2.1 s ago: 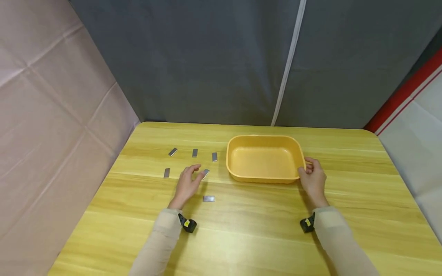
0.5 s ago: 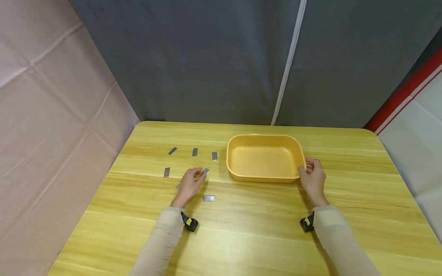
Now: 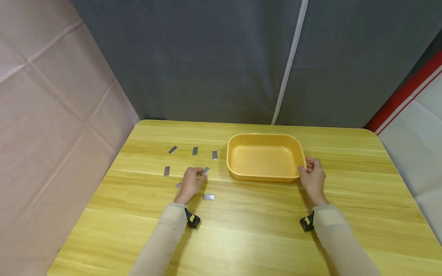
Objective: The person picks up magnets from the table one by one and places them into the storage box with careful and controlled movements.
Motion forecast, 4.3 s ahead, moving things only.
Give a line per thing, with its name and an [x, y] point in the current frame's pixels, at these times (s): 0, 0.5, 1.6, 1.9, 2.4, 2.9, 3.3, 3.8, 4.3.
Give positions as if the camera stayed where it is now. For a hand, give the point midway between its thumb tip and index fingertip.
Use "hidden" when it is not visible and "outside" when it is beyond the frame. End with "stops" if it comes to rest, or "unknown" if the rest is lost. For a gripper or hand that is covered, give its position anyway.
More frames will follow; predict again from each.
small rectangular silver magnet: [206, 171] [207, 171] [207, 172] [206, 172] [207, 172] [208, 172] [209, 170] [208, 169] [209, 162]

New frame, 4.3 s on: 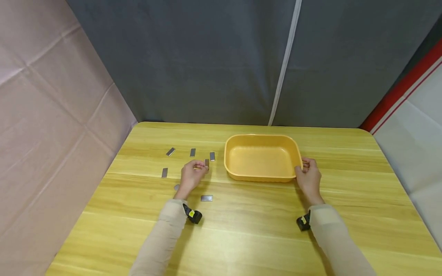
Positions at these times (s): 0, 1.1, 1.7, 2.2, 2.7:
small rectangular silver magnet: [207, 163] [234, 157] [253, 154] [268, 152] [275, 152]
left hand: [206, 169] [234, 160] [252, 156] [267, 155] [275, 156]

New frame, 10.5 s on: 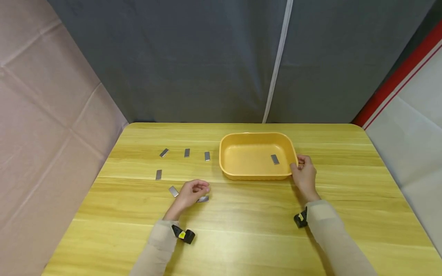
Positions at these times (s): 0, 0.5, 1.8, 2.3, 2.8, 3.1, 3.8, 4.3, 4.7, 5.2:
small rectangular silver magnet: [204, 199] [204, 199] [205, 199] [205, 199] [205, 199] [205, 199] [206, 200] [206, 201] [213, 200] [220, 195]
left hand: [208, 190] [206, 195] [202, 199] [203, 202] [203, 201] [203, 201] [203, 204] [204, 204] [210, 203] [217, 201]

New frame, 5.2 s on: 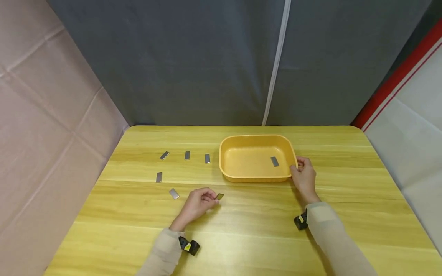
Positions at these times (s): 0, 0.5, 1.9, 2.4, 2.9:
small rectangular silver magnet: [220, 197] [225, 181] [237, 149] stops
left hand: [217, 203] [222, 187] [233, 151] stops

